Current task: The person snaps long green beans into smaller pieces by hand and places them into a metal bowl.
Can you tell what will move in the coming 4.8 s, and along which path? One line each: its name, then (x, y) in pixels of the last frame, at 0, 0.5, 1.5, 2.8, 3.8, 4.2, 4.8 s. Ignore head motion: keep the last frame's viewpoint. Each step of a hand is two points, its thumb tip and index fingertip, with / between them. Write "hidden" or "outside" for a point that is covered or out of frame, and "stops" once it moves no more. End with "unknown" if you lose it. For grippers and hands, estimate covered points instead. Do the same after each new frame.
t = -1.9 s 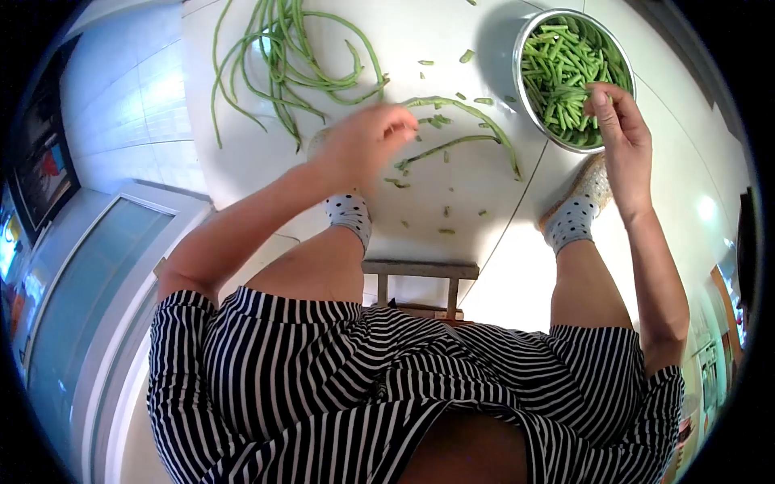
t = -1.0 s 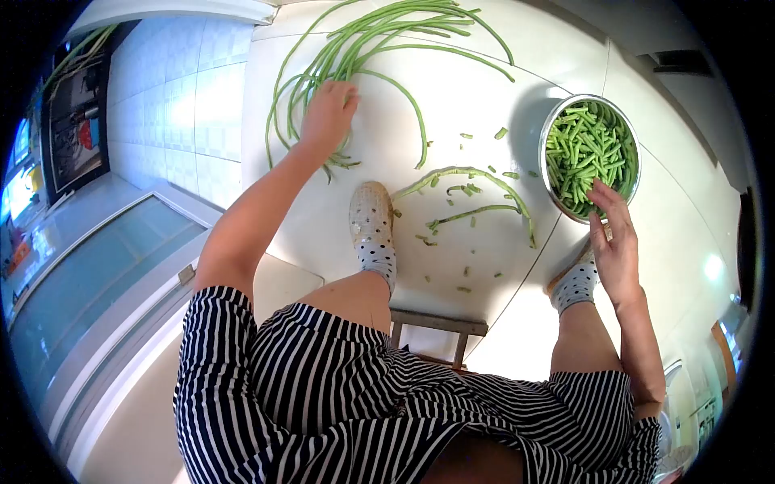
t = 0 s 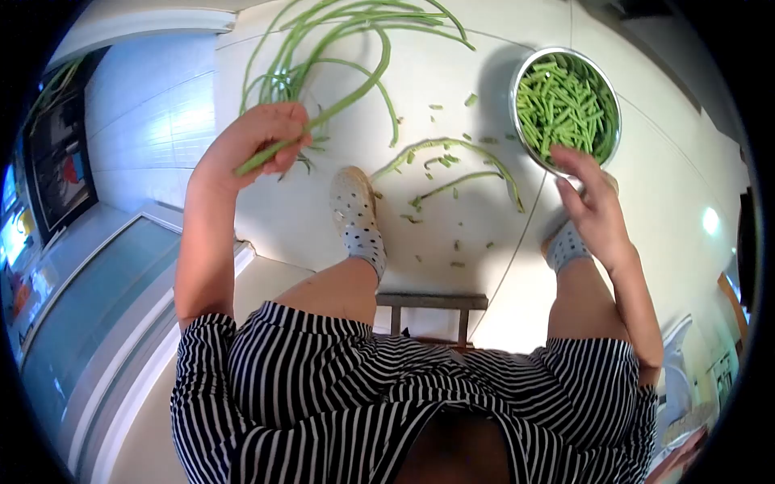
long green bean: (351, 98) (425, 210) (446, 183) (440, 168) (456, 202) (468, 217) (466, 198)
left hand: (296, 123)/(300, 135) (333, 209)/(341, 214) (407, 185)/(411, 170) (394, 174)/(398, 177) (429, 212)/(427, 196) (451, 226)/(451, 208) (446, 208)/(444, 193)
right hand: (559, 185)/(554, 153) (505, 219)/(494, 201) (501, 197)/(500, 183) (512, 179)/(502, 158) (559, 142)/(556, 125) (494, 229)/(496, 222) (571, 130)/(572, 111)

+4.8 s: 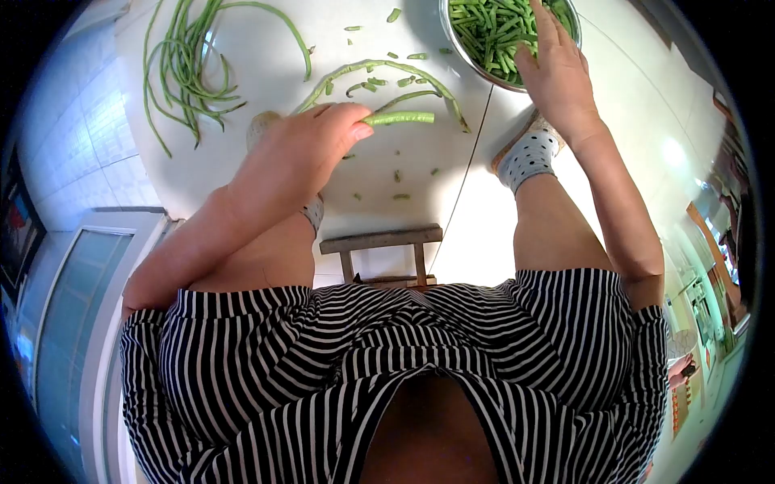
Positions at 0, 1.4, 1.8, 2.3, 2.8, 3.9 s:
long green bean: (390, 119) (395, 134) (407, 131) (396, 131) (399, 145) (405, 146)
left hand: (365, 134)/(362, 117) (384, 145)/(381, 133) (385, 145)/(376, 141) (372, 138)/(373, 135) (381, 153)/(379, 149) (383, 146)/(389, 166)
right hand: (517, 34)/(517, 16) (412, 149)/(410, 122) (442, 141)/(443, 130) (456, 92)/(452, 71) (432, 149)/(433, 137) (427, 146)/(413, 131)

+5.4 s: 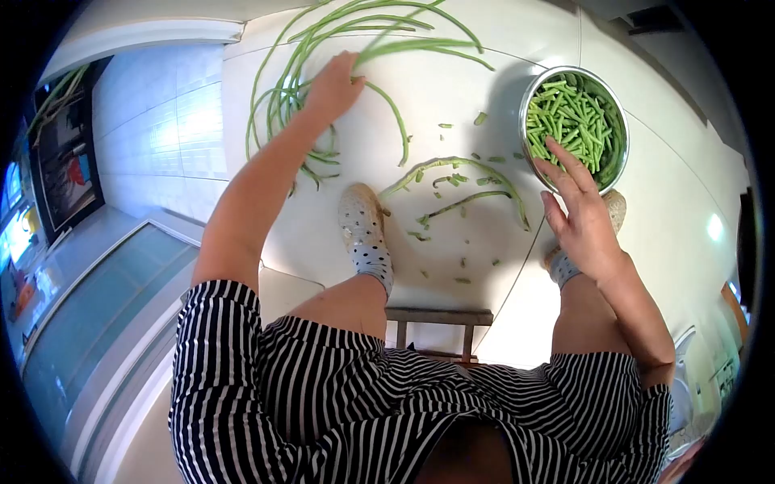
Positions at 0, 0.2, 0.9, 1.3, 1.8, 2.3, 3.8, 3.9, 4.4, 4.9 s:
slender long green bean: hidden hidden (398, 67) (417, 204) (410, 197) (457, 201) (398, 191) (400, 192) (323, 175) (453, 197)
left hand: (356, 73)/(348, 52) (333, 58)/(334, 39) (335, 126)/(341, 112) (324, 200)/(343, 194) (281, 169)/(296, 166) (410, 199)/(418, 194) (309, 91)/(341, 84) (310, 94)/(343, 86) (280, 110)/(301, 104) (426, 199)/(430, 214)
right hand: (552, 196)/(541, 161) (547, 204)/(535, 171) (538, 216)/(527, 191) (515, 215)/(513, 162) (507, 238)/(491, 226) (525, 211)/(487, 217) (470, 256)/(460, 268) (474, 254)/(468, 265) (512, 239)/(505, 230) (511, 216)/(507, 194)

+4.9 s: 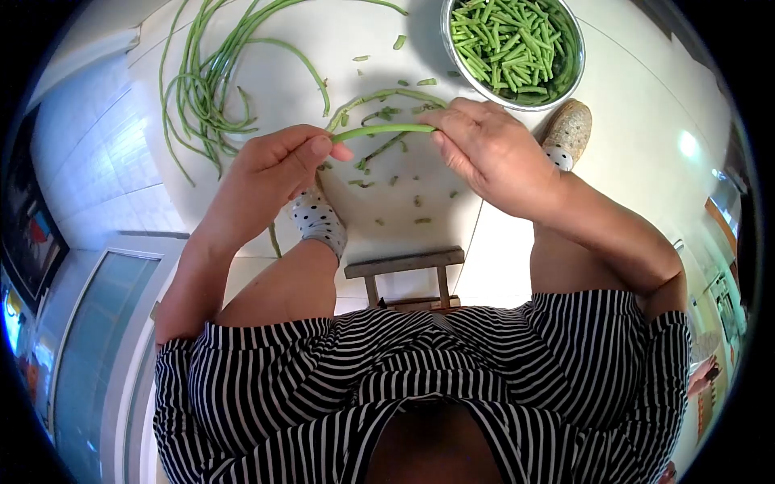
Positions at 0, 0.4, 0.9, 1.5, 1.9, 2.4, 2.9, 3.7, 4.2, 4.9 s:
slender long green bean: (363, 131) (359, 154) (388, 162) (391, 160) (395, 168) (393, 172) (393, 167) (400, 179) (393, 166) (392, 172)
left hand: (327, 142)/(342, 157) (329, 157)/(330, 159) (352, 167)/(349, 162) (349, 171)/(351, 174) (359, 172)/(359, 169) (349, 180)/(350, 179) (359, 179)/(361, 178) (377, 188)/(371, 190) (366, 183)/(364, 192) (375, 183)/(378, 197)
right hand: (444, 138)/(434, 112) (515, 72)/(505, 87) (444, 176)/(431, 199) (525, 53)/(516, 43) (437, 180)/(430, 161) (490, 89)/(486, 84) (442, 172)/(436, 154) (440, 176)/(432, 162) (483, 89)/(475, 63) (503, 56)/(496, 54)

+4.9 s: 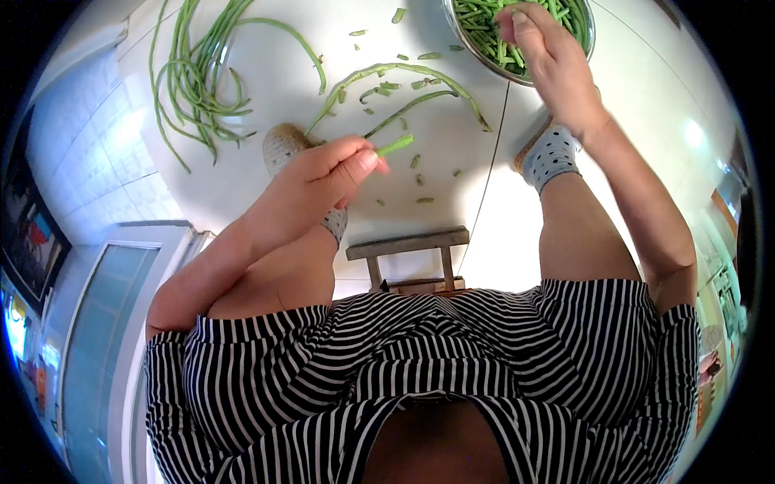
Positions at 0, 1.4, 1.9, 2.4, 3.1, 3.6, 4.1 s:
slender long green bean: (390, 148) (448, 155) hidden hidden hidden hidden hidden
thick long green bean: hidden hidden hidden hidden hidden (232, 8) outside
left hand: (372, 159)/(376, 175) (435, 146)/(445, 130) (222, 43)/(211, 35) (208, 38)/(199, 38) (226, 33)/(213, 26) (211, 39)/(201, 36) (143, 59)/(160, 42)
right hand: (509, 25)/(501, 24) (471, 148)/(448, 132) (520, 77)/(505, 54) (499, 104)/(488, 86) (493, 122)/(482, 107) (493, 123)/(482, 110) (531, 43)/outside

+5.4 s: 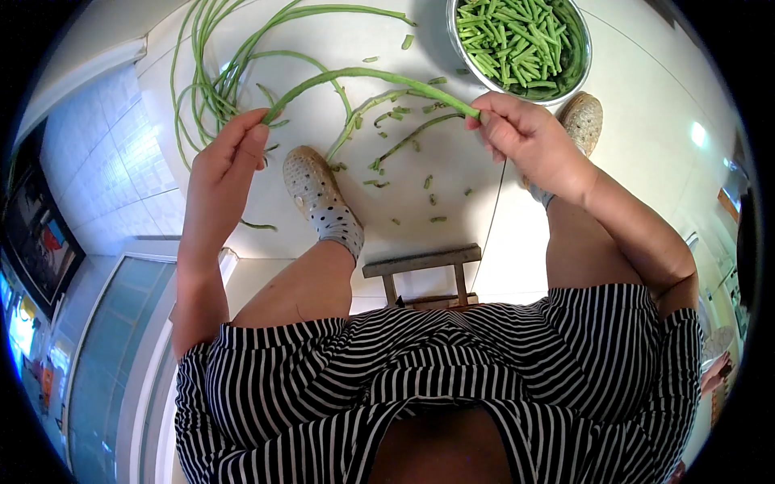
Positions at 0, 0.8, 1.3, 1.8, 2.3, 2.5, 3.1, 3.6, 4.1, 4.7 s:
thick long green bean: (321, 79) (301, 96) (352, 130) (357, 146) (354, 168) (367, 162) (383, 180) (389, 180) (402, 180) (394, 171)
left hand: (259, 130)/(268, 119) (238, 159)/(255, 169) (277, 160)/(286, 161) (301, 167)/(301, 163) (310, 183)/(312, 178) (311, 178)/(312, 174) (337, 186)/(337, 179) (349, 192)/(347, 184) (372, 196)/(372, 183) (353, 188)/(352, 182)
right hand: (482, 119)/(470, 122) (514, 93)/(488, 85) (483, 106)/(444, 138) (471, 159)/(457, 170) (553, 55)/(534, 57) (540, 62)/(540, 36) (459, 181)/(468, 181) (514, 68)/(512, 51) (461, 182)/(456, 172) (527, 63)/(519, 51)

